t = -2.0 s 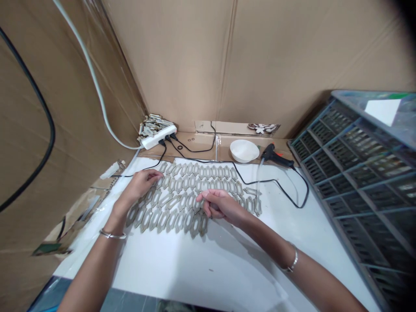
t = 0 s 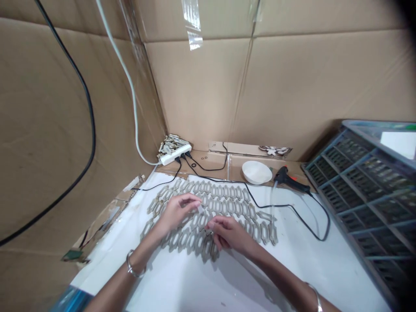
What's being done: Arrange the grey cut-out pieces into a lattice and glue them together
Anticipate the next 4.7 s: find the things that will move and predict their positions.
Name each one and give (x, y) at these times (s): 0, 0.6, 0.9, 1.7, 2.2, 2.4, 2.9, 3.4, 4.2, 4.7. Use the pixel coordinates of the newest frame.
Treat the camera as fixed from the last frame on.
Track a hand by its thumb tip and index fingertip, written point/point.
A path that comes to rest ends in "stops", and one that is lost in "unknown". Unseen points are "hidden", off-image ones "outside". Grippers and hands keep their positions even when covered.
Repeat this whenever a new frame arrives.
left hand: (200, 203)/(200, 203) (168, 189)/(170, 189) (169, 190)/(170, 190) (170, 191)/(169, 192) (169, 193)/(168, 189) (175, 189)/(174, 190) (213, 226)/(211, 230) (201, 204)/(203, 208) (164, 186)/(163, 188) (166, 189)/(164, 189)
right hand: (208, 222)/(208, 232) (209, 222)/(214, 231) (209, 224)/(213, 232) (208, 225)/(214, 233) (210, 223)/(214, 231) (212, 219)/(215, 227) (211, 219)/(219, 238) (210, 222)/(211, 240) (210, 222)/(215, 226) (209, 224)/(214, 228)

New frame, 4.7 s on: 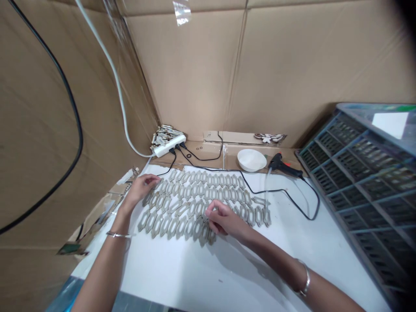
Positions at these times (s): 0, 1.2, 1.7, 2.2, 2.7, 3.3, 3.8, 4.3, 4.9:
bunch of small translucent grey pieces: (205, 216) (206, 216) (206, 214) (207, 212) (207, 209) (229, 187) stops
left hand: (161, 180)/(159, 180) (157, 177)/(157, 180) (154, 183)/(149, 188) (180, 185)/(181, 188) (201, 205)/(204, 205) (193, 197)/(194, 197) (157, 189)/(156, 191) (155, 191)/(152, 194) (154, 192)/(152, 193)
right hand: (205, 211)/(210, 214) (204, 212)/(211, 216) (207, 210)/(211, 213) (207, 207)/(209, 212) (207, 205)/(210, 210) (231, 182)/(230, 185) stops

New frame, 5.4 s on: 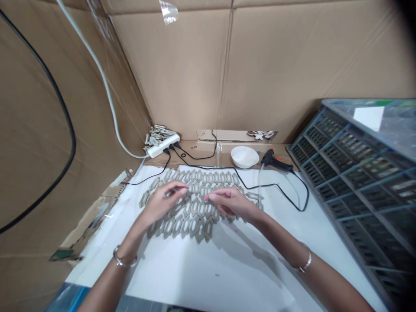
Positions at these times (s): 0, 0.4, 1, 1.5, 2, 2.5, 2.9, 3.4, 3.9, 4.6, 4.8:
bunch of small translucent grey pieces: (206, 199) (204, 208) (199, 222) (200, 221) (200, 218) (195, 209) (204, 204) stops
left hand: (187, 190)/(188, 188) (206, 199)/(206, 203) (159, 188)/(158, 188) (151, 197)/(151, 195) (152, 198)/(152, 196) (176, 195)/(176, 189) (204, 198)/(204, 202) (202, 203)/(201, 203) (199, 201)/(199, 200) (157, 196)/(158, 198) (157, 196)/(158, 199)
right hand: (210, 195)/(205, 202) (203, 207)/(205, 219) (199, 218)/(199, 231) (201, 218)/(201, 231) (201, 215)/(201, 229) (206, 205)/(200, 200) (204, 202)/(208, 207) (200, 205)/(203, 210) (200, 204)/(205, 210) (203, 201)/(208, 206) (203, 201)/(209, 206)

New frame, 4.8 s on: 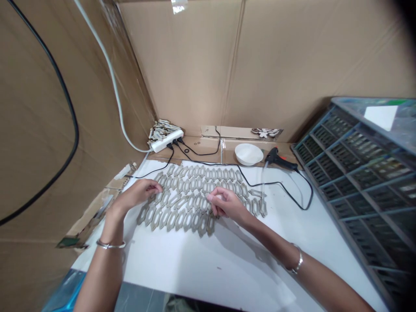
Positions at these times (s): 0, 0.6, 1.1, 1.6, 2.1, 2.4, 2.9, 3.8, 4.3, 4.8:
bunch of small translucent grey pieces: (207, 199) (208, 199) (209, 200) (203, 209) (205, 205) (208, 204) (208, 202) (206, 204) (203, 205) (203, 209)
left hand: (161, 190)/(162, 193) (164, 192)/(163, 193) (165, 192)/(164, 190) (205, 204)/(205, 206) (171, 184)/(170, 182) (167, 193)/(167, 194) (168, 194)/(168, 195) (205, 206)/(206, 202) (204, 199)/(202, 201) (183, 190)/(182, 189)
right hand: (207, 195)/(213, 201) (208, 195)/(213, 201) (208, 195)/(213, 201) (202, 208)/(209, 212) (208, 204)/(206, 202) (208, 201)/(210, 202) (208, 200)/(211, 201) (207, 199)/(211, 209) (205, 202)/(205, 216) (211, 212)/(203, 206)

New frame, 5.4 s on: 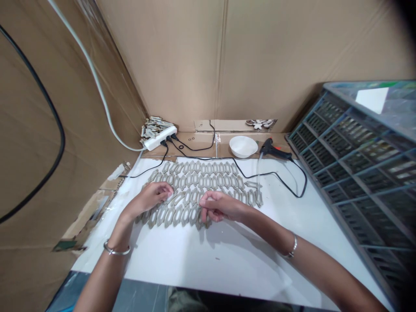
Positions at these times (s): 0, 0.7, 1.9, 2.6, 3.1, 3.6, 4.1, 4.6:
left hand: (174, 193)/(172, 195) (174, 193)/(172, 192) (189, 194)/(191, 195) (178, 192)/(183, 195) (179, 194)/(182, 197) (180, 195)/(183, 198) (189, 193)/(193, 194) (179, 200)/(170, 200)

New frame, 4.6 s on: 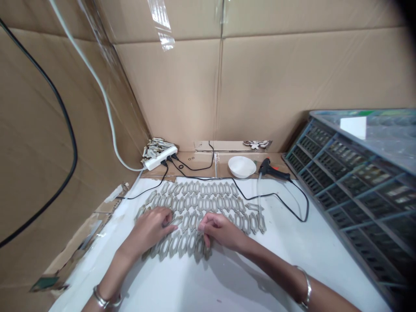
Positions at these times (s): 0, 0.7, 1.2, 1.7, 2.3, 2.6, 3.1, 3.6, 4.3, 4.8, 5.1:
bunch of small translucent grey pieces: (200, 228) (199, 229) (199, 230) (198, 228) (197, 226) (199, 224) (200, 223) (201, 219) (202, 225) (203, 231) (204, 228)
left hand: (177, 225)/(168, 225) (177, 224)/(170, 226) (178, 218)/(172, 224) (193, 224)/(195, 226) (187, 215)/(188, 218) (185, 214)/(186, 217) (186, 216)/(187, 219) (186, 217)/(187, 218) (189, 214)/(192, 215) (206, 230)/(201, 229) (207, 224)/(205, 229)
right hand: (198, 226)/(202, 231) (197, 227)/(202, 232) (198, 228)/(202, 233) (195, 228)/(201, 235) (198, 225)/(198, 233) (200, 223)/(199, 229) (202, 222)/(200, 228) (206, 217)/(202, 219) (201, 224)/(203, 229) (199, 238)/(202, 240) (197, 235)/(205, 237)

